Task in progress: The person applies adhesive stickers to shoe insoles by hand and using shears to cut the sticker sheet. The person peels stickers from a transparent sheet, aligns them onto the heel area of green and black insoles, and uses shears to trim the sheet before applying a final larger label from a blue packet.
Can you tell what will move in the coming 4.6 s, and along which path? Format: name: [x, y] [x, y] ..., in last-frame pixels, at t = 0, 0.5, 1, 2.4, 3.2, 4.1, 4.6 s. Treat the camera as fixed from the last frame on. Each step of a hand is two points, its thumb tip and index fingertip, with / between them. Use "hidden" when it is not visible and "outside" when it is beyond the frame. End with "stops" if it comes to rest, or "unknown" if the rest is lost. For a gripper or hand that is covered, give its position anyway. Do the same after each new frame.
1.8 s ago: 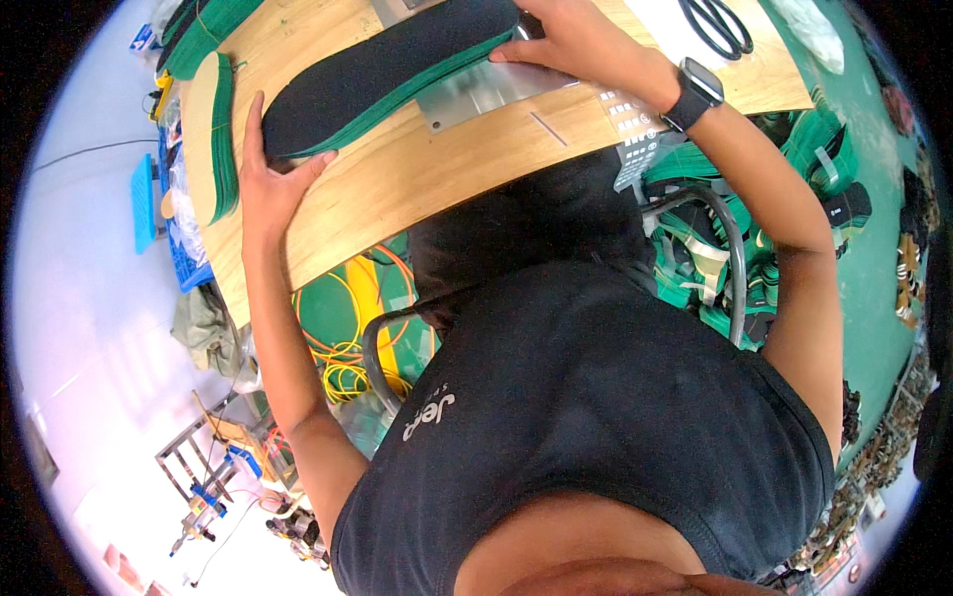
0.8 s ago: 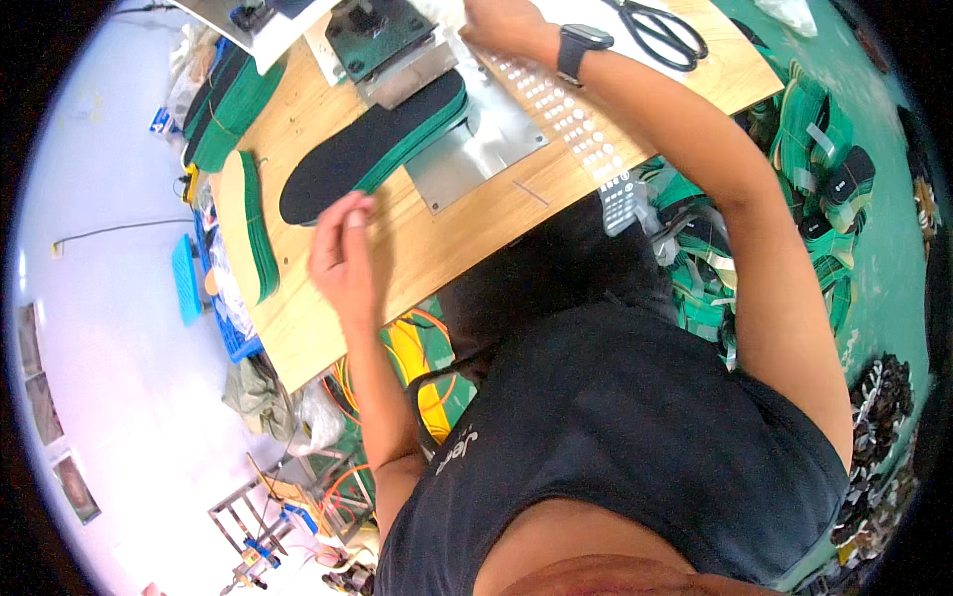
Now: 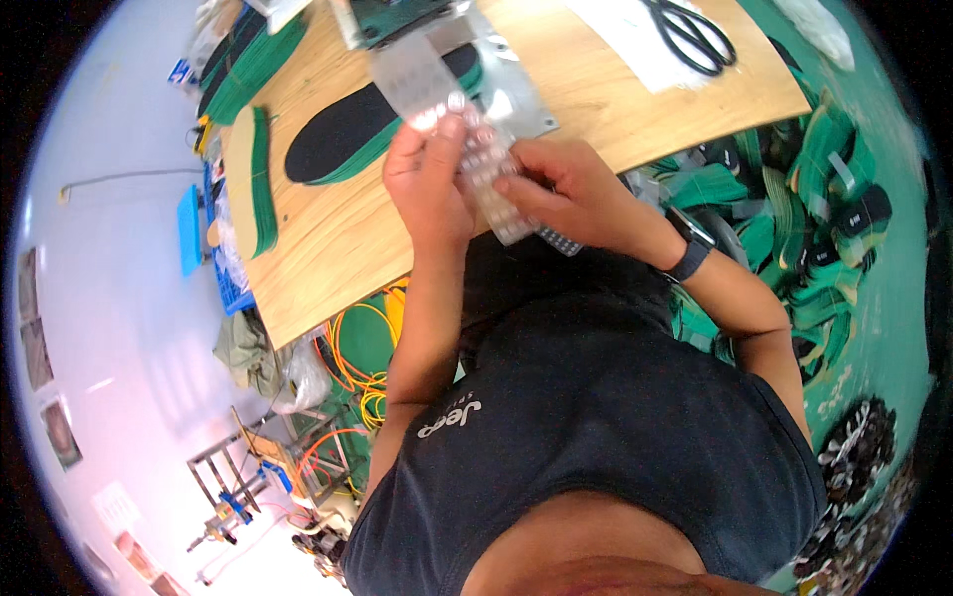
stack of black and green insoles: [372, 122] [372, 122] [389, 114] [398, 108] stops
transparent logo sticker strip: [465, 146] [413, 162] [443, 157] [499, 147] [531, 126] [505, 145] [515, 133]
left hand: [450, 122]/[454, 108] [307, 85]/[309, 81] [378, 111]/[373, 88] [413, 120]/[389, 76] [349, 117]/[353, 114] [361, 112]/[364, 103] [402, 113]/[378, 90]
right hand: [497, 186]/[519, 184] [385, 117]/[403, 147] [423, 107]/[421, 123] [470, 80]/[464, 96] [509, 52]/[502, 68] [477, 81]/[473, 100] [502, 71]/[493, 84]

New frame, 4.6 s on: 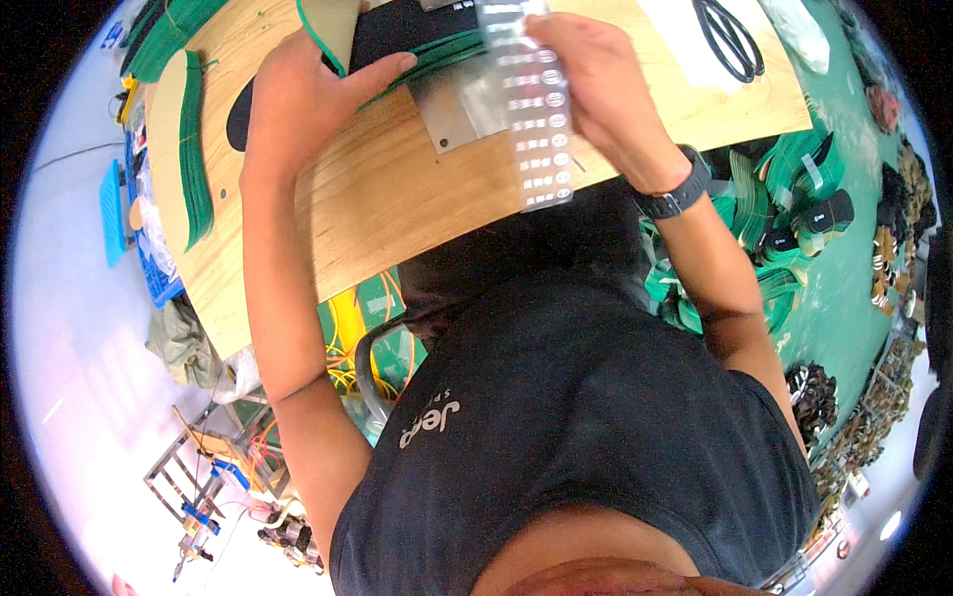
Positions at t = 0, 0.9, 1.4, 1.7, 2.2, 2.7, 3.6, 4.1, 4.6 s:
smaller bunch of black and green insoles: [328, 30] [308, 22] [352, 32] [307, 6] [285, 6] outside [329, 20] [321, 17] [277, 14]
transparent logo sticker strip: [533, 97] [522, 104] [514, 109] [566, 89] [562, 91] [519, 86] [513, 108] [565, 94] [543, 95]
left hand: [396, 55]/[365, 22] [321, 38]/[319, 46] [399, 52]/[376, 24] [324, 37]/[327, 33] [313, 22]/[318, 30] [326, 6]/[329, 24] [384, 38]/[356, 31] [365, 48]/[348, 34] [300, 30]/[303, 33]
right hand: [537, 23]/[521, 36] [505, 27]/[500, 52] [513, 30]/[511, 60] outside/[566, 18] outside [517, 21]/[512, 47] [508, 25]/[512, 60] [581, 15]/[567, 30] [556, 10]/[541, 21]

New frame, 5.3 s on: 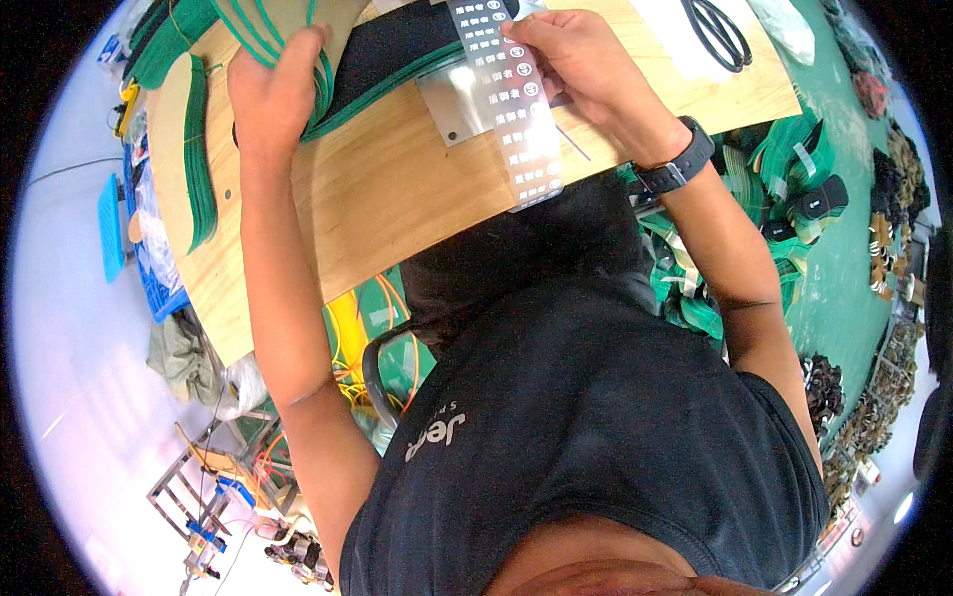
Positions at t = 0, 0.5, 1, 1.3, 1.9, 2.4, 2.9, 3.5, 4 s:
smaller bunch of black and green insoles: [283, 22] [284, 27] [281, 26] [277, 29] [328, 35] [269, 25] [282, 38] [351, 40] [267, 35]
transparent logo sticker strip: [515, 98] [511, 97] [516, 96] [518, 107] [527, 97] [520, 97] [522, 109] [539, 96] [522, 98]
left hand: [311, 26]/[311, 39] [315, 25]/[312, 36] [311, 31]/[312, 32] [316, 33]/[313, 35] [386, 68]/[353, 49] [300, 41]/[294, 37] [316, 40]/[306, 42] [383, 72]/[349, 48] [301, 42]/[292, 41]
right hand: [511, 30]/[513, 55] [509, 30]/[511, 55] [509, 29]/[517, 55] [509, 33]/[516, 63] [532, 34]/[535, 57] [511, 28]/[520, 54] [513, 33]/[520, 60] [529, 32]/[534, 57] [514, 31]/[524, 58]

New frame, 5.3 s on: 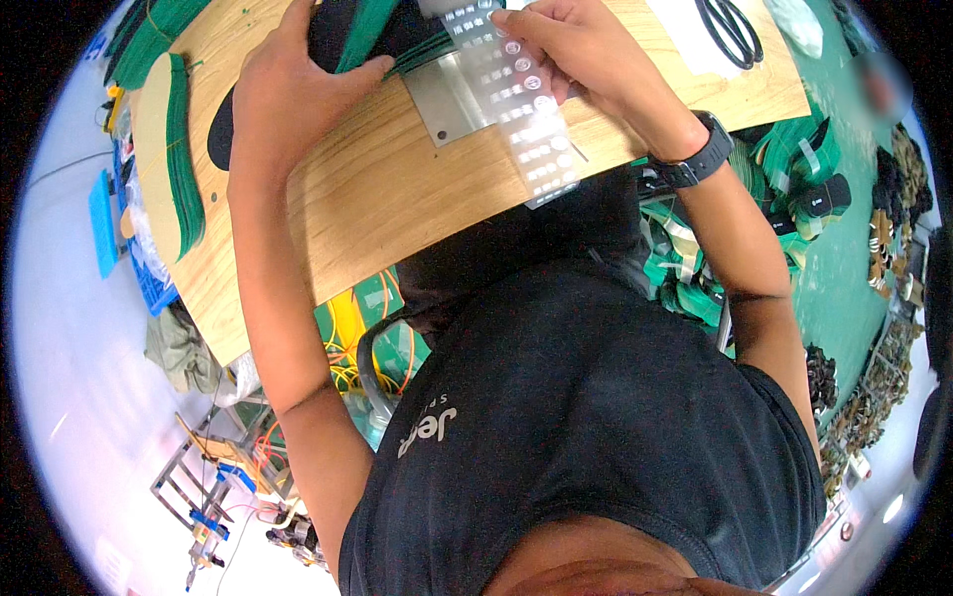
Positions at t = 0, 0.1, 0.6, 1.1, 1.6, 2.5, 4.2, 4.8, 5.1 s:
stack of black and green insoles: [384, 45] [384, 45] [384, 45] [384, 45] [384, 45] [384, 45] [391, 185] [394, 189] [399, 191]
smaller bunch of black and green insoles: [354, 30] [352, 29] [357, 33] [360, 37] [330, 15] [209, 65] [211, 143] stops
transparent logo sticker strip: [518, 95] [514, 93] [513, 102] [570, 87] [638, 72] [638, 72] [638, 72] [638, 72] hidden
black shears: [725, 25] [725, 25] [725, 25] [725, 25] [725, 25] [727, 32] [565, 268] [596, 256] [550, 288]
left hand: [383, 55]/outside [372, 57]/outside [375, 66]/[338, 6] [380, 70]/[345, 13] [346, 70]/[322, 13] [222, 58]/[172, 37] [435, 185]/[415, 99] [441, 187]/[434, 104] [433, 188]/[440, 103]
right hand: [508, 17]/[516, 55] [507, 20]/[515, 59] [504, 37]/[514, 67] [575, 16]/[577, 42] unknown

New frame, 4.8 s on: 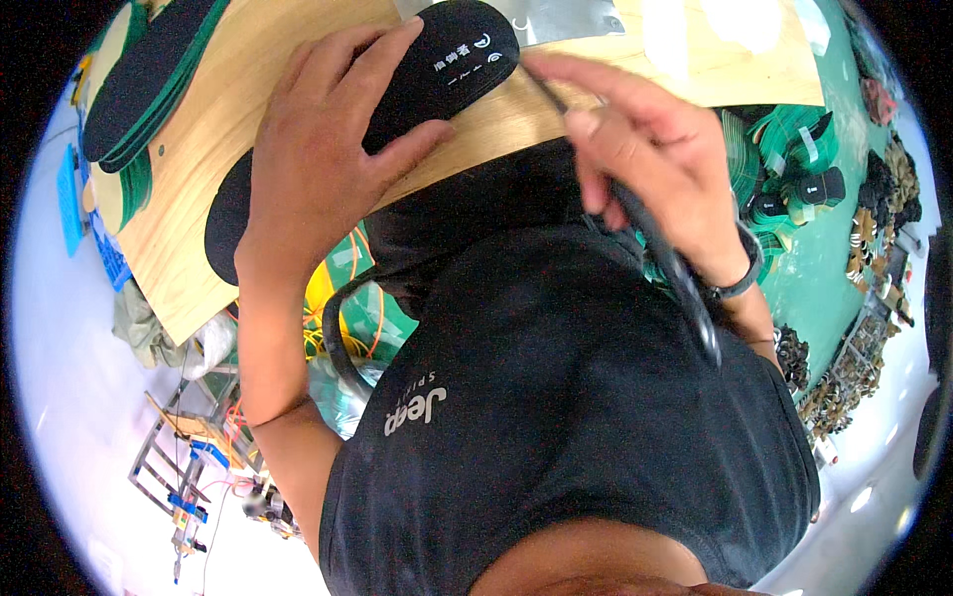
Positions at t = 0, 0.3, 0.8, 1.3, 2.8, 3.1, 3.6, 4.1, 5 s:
stack of black and green insoles: [372, 119] [380, 124] [379, 125] [380, 129] [389, 141] stops
black shears: [637, 216] [564, 251] [603, 217] [613, 189] [589, 220] [600, 214] [566, 235] [573, 231] [566, 242]
left hand: [428, 125]/[430, 23] [418, 125]/[438, 23] [432, 125]/[444, 24] [416, 128]/[439, 36] [431, 133]/[429, 51] [424, 141]/[433, 50] [432, 135]/[442, 43] [425, 135]/[430, 48] [432, 133]/[446, 44]
right hand: [578, 112]/[529, 63] [494, 173]/[457, 121] [559, 141]/[524, 85] [569, 94]/[538, 37] [539, 142]/[501, 89] [546, 130]/[504, 82] [525, 152]/[483, 99] [535, 150]/[495, 93] [524, 154]/[486, 104]

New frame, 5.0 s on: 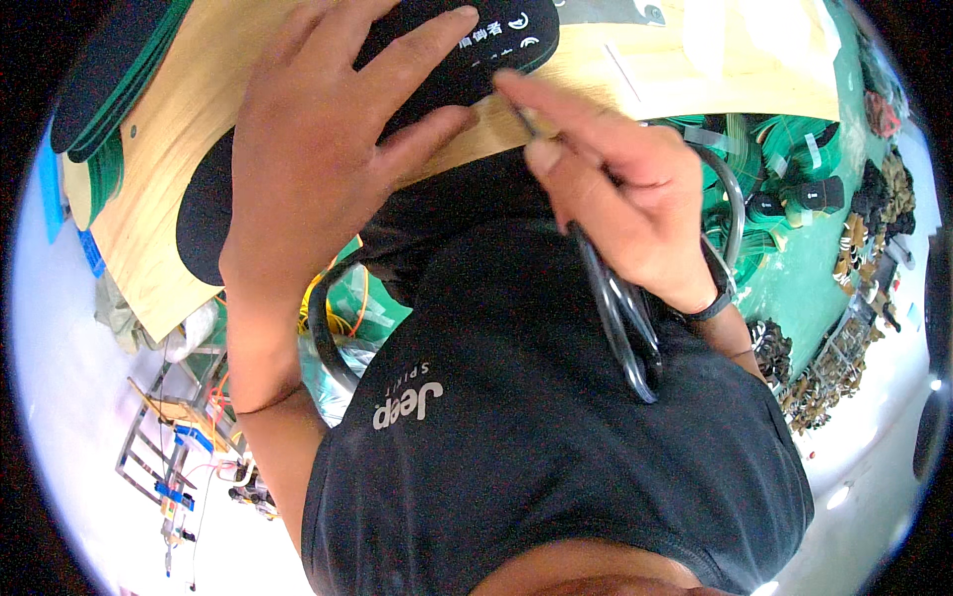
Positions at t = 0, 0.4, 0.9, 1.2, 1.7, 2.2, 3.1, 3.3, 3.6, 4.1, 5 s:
black shears: [588, 250] [590, 239] [602, 229] [600, 224] [580, 256] [588, 241] [572, 261] [578, 258] [573, 252] [619, 258] [624, 229]
left hand: [438, 114]/[464, 13] [437, 107]/[488, 9] [437, 107]/[484, 10] [435, 105]/[480, 8] [445, 107]/[479, 7] [424, 119]/[432, 23] [423, 113]/[440, 17] [432, 114]/[452, 14] [457, 118]/[468, 12] [449, 123]/[458, 21] [447, 120]/[461, 17]
right hand: [544, 146]/[505, 86] [556, 136]/[517, 68] [574, 126]/[546, 61] [577, 124]/[549, 56] [548, 153]/[518, 90] [560, 135]/[533, 69] [542, 148]/[505, 82] [549, 136]/[513, 72] [543, 153]/[504, 84] [579, 153]/[537, 87] [564, 129]/[512, 79]

